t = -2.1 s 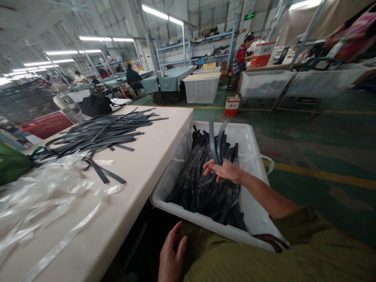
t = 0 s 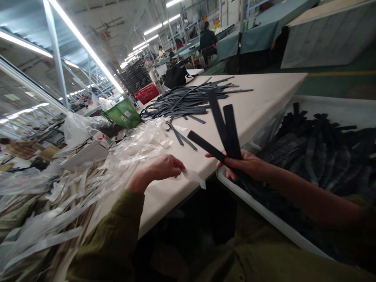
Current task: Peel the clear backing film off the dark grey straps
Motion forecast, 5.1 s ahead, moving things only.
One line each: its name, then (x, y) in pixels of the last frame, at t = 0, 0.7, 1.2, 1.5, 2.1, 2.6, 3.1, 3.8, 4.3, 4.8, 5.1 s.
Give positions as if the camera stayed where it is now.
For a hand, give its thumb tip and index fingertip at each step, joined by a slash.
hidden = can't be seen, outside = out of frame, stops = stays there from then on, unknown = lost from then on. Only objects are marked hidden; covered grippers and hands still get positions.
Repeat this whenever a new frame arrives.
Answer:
dark grey strap: (214, 152) (186, 163) (181, 167) (210, 191) (217, 208) (213, 200) (221, 197) (232, 204) (230, 204) (223, 200) (225, 205)
dark grey strap: (223, 132) (191, 148) (187, 152) (218, 168) (220, 200) (210, 186) (236, 178) hidden hidden (265, 195) (262, 183)
dark grey strap: (232, 135) (198, 147) (195, 152) (233, 170) (240, 200) (229, 190) (252, 183) hidden hidden (286, 205) (288, 187)
clear film strip: (187, 173) (190, 178) (179, 187) (166, 189) (167, 190) (183, 189) (197, 179) (201, 185) (200, 185) (194, 182) (199, 186)
left hand: (176, 173)/(185, 176) (168, 169)/(169, 175) (201, 195)/(203, 198) (176, 190)/(181, 192) (182, 192)/(186, 192) (207, 197)/(212, 197) (232, 200)/(239, 201) (246, 208)/(251, 207) (254, 215)/(259, 214) (252, 217)/(255, 213) (243, 214)/(251, 213)
right hand: (222, 160)/(214, 163) (192, 169)/(190, 175) (190, 175)/(187, 179) (221, 200)/(227, 212) (232, 216)/(240, 227) (228, 214)/(235, 226) (248, 214)/(259, 231) unknown

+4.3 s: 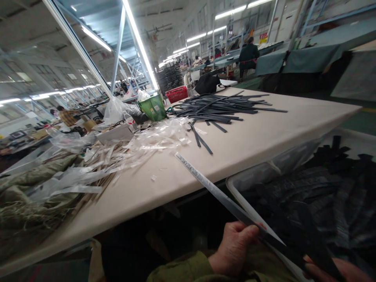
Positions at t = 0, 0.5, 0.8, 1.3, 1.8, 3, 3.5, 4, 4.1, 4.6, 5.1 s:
dark grey strap: (235, 210) (228, 205) (230, 208) (235, 208) (227, 243) (347, 261) outside hidden hidden hidden hidden
dark grey strap: hidden (274, 215) (273, 199) (332, 248) (321, 200) hidden hidden (342, 217) (281, 208) (277, 195) (222, 185)
dark grey strap: hidden (295, 230) (301, 209) (269, 269) (347, 212) hidden hidden (353, 227) (293, 215) (290, 204) (235, 202)
clear film strip: (209, 186) (204, 181) (208, 185) (212, 186) (233, 250) (335, 264) outside hidden hidden hidden hidden
left hand: (258, 225)/(263, 229) (255, 225)/(259, 225) (247, 218)/(254, 223) (227, 194)/(233, 195) (205, 171)/(208, 166) (305, 261)/(307, 255) (267, 236)/(260, 221) (251, 235)/(246, 222) (251, 235)/(247, 224) (247, 230)/(247, 226) (229, 195)/(229, 193)

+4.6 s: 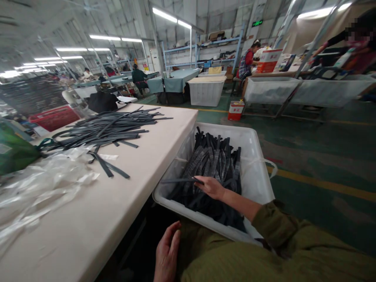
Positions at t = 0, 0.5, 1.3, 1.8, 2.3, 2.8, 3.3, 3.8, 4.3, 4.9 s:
dark grey strap: (187, 180) (140, 211) (148, 190) (152, 187) (84, 210) (19, 185) outside (28, 199) (30, 171) (37, 170)
dark grey strap: (194, 181) (158, 217) (156, 185) (160, 182) (97, 205) (44, 171) outside (52, 173) (58, 156) (57, 156)
clear film strip: hidden hidden hidden (66, 192) (74, 187) (7, 163) (33, 156) (13, 171) (77, 197) (94, 213)
left hand: (179, 230)/(180, 224) (148, 217)/(150, 213) (85, 205)/(88, 205) (76, 194)/(78, 193) (72, 204)/(77, 205) (10, 166)/(26, 164) outside/(14, 159) outside (74, 197)/(81, 191) (120, 229)/(124, 225)
right hand: (193, 185)/(192, 184) (160, 236)/(173, 244) (153, 199)/(156, 207) (155, 193)/(157, 203) (100, 204)/(108, 212) (35, 183)/(47, 191) outside/(11, 195) (45, 194)/(59, 204) (44, 175)/(53, 182) (54, 173)/(50, 180)

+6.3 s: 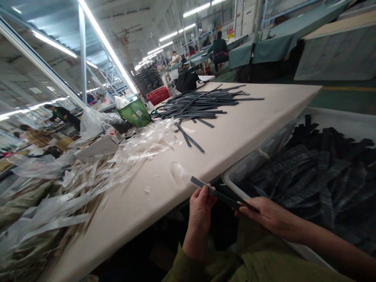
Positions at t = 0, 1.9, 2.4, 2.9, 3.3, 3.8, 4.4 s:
dark grey strap: (220, 196) (230, 207) (230, 206) (233, 203) (235, 207) (245, 226) (243, 255)
dark grey strap: (235, 197) hidden hidden (286, 230) outside (360, 249) (306, 175)
clear film strip: (183, 176) (208, 187) (207, 186) (206, 183) (212, 186) (241, 221) (239, 258)
left hand: (206, 185)/(208, 187) (270, 237)/(269, 225) (288, 256)/(284, 239) (278, 242)/(277, 236) (247, 213)/(251, 213) (206, 171)/(211, 174) (246, 211)/(250, 208)

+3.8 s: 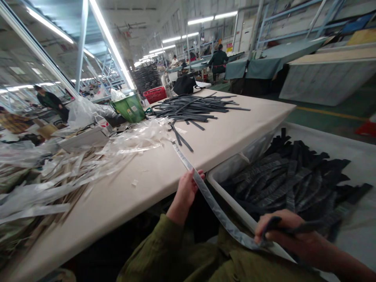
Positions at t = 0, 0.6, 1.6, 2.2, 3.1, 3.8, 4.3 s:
dark grey strap: (220, 215) (216, 239) (344, 273) outside (334, 206) hidden hidden
dark grey strap: (300, 228) (271, 172) hidden outside outside (259, 204) (189, 183)
clear film strip: (217, 211) (212, 241) (344, 275) outside (334, 206) hidden hidden
left hand: (193, 167)/(197, 170) (223, 202)/(227, 202) (248, 216)/(243, 199) (245, 217)/(238, 205) (242, 220)/(238, 209) (240, 209)/(237, 195) (184, 180)/(191, 181)
right hand: (259, 230)/(254, 238) (254, 181)/(244, 183) unknown

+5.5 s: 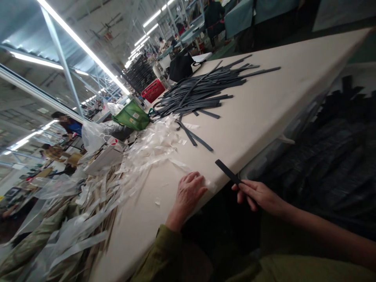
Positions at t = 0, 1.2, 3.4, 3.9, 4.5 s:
dark grey strap: (232, 175) (247, 212) (239, 205) (249, 211) (252, 216)
clear film strip: (191, 172) (199, 188) (211, 190) (214, 190) (220, 198)
left hand: (206, 189)/(205, 179) (211, 190)/(212, 195) (266, 216)/(271, 213) (277, 224)/(283, 224) (254, 218)/(261, 214)
right hand: (237, 186)/(233, 191) (256, 227)/(267, 246) unknown

